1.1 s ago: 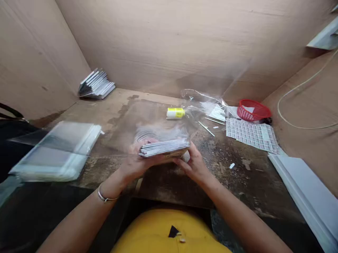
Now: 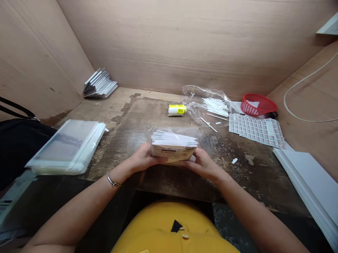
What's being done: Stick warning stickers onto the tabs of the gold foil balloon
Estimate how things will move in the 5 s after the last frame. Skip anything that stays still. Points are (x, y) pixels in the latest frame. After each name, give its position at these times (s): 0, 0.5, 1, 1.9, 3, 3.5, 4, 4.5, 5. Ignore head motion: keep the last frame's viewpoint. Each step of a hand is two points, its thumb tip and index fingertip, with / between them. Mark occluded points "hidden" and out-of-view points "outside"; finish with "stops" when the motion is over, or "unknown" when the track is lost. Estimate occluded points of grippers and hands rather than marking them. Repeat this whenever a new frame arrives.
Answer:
clear bag of balloon packets: (174, 147) (176, 147) (170, 146) (169, 141) (165, 138) (165, 137) (167, 140) (167, 140) (164, 138)
left hand: (168, 160)/(169, 148) (167, 154)/(165, 158) (181, 203)/(182, 181) (184, 202)/(179, 171) (185, 192)/(176, 166) (186, 191)/(177, 164) (148, 126)/(146, 122) (163, 144)/(162, 134) (183, 193)/(179, 170)
right hand: (181, 162)/(178, 151) (184, 157)/(181, 151) (176, 165)/(176, 154) (174, 154)/(170, 150) (165, 153)/(163, 147) (166, 149)/(166, 148) (183, 131)/(184, 125) (177, 142)/(184, 124) (173, 153)/(169, 145)

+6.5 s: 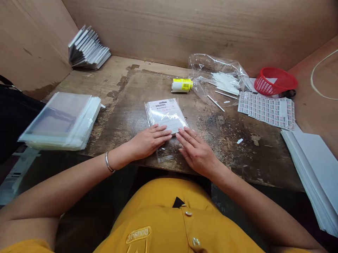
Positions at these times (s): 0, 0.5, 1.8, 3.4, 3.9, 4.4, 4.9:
clear bag of balloon packets: (165, 117) (163, 115) (164, 115) (173, 119) (174, 120) (175, 122) (175, 123)
left hand: (164, 141)/(171, 138) (162, 146)/(169, 142) (162, 153)/(170, 150) (165, 146)/(167, 147) (165, 148)/(168, 148) (161, 146)/(163, 149) (161, 147)/(167, 145)
right hand: (180, 147)/(174, 136) (182, 143)/(175, 137) (173, 157)/(170, 153) (223, 184)/(225, 190) (226, 208)/(228, 216) (193, 154)/(187, 139) (190, 150)/(184, 148)

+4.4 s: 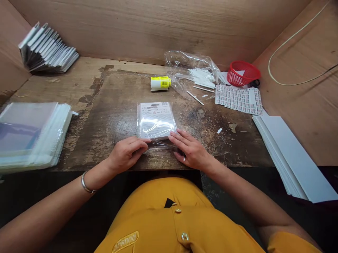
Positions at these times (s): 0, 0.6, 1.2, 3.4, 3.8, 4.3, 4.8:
clear bag of balloon packets: (156, 121) (156, 122) (154, 122) (156, 131) stops
left hand: (144, 148)/(147, 150) (144, 149)/(151, 145) (142, 135)/(141, 137) (152, 135)/(155, 121) (153, 122)/(153, 109) (157, 78)/(156, 80) (163, 81)/(162, 81)
right hand: (178, 150)/(170, 137) (174, 146)/(168, 145) (169, 128)/(171, 132) (266, 186)/(255, 191) (204, 107)/(200, 106) (165, 81)/(168, 77) (162, 82)/(161, 79)

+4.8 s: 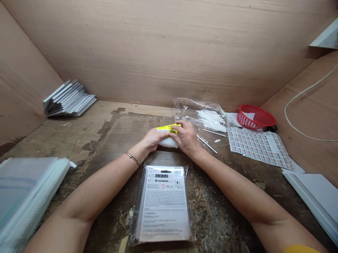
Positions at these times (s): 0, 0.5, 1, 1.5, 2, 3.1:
yellow barcode sticker: hidden hidden (172, 135) (194, 149) (181, 198) (166, 210)
left hand: (173, 133)/(172, 130) (171, 130)/(172, 131) (172, 130)/(172, 132) (167, 140)/(163, 136) (146, 242)/(160, 226) (152, 240)/(159, 230)
right hand: (172, 133)/(171, 129) (173, 132)/(172, 134) (174, 134)/(171, 135) (198, 150)/(196, 150) (180, 190)/(181, 191) (170, 199)/(178, 182)

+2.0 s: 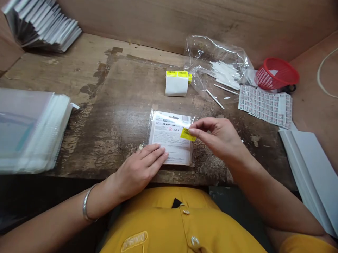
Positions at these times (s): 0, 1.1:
yellow barcode sticker: (189, 134) (173, 145)
right hand: (188, 127)/(189, 130) (176, 138)/(184, 126)

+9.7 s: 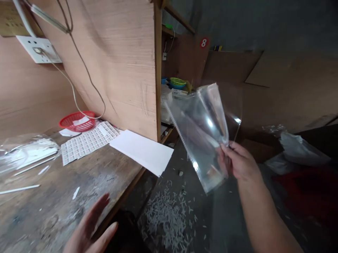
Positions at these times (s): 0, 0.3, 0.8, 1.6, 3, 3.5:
bundle of clear plastic bags: (200, 136) (117, 201) (59, 207) (76, 188) hidden hidden
right hand: (218, 143)/(219, 146) (148, 190)/(153, 186) (97, 185)/(97, 187) (80, 180)/(87, 169) unknown

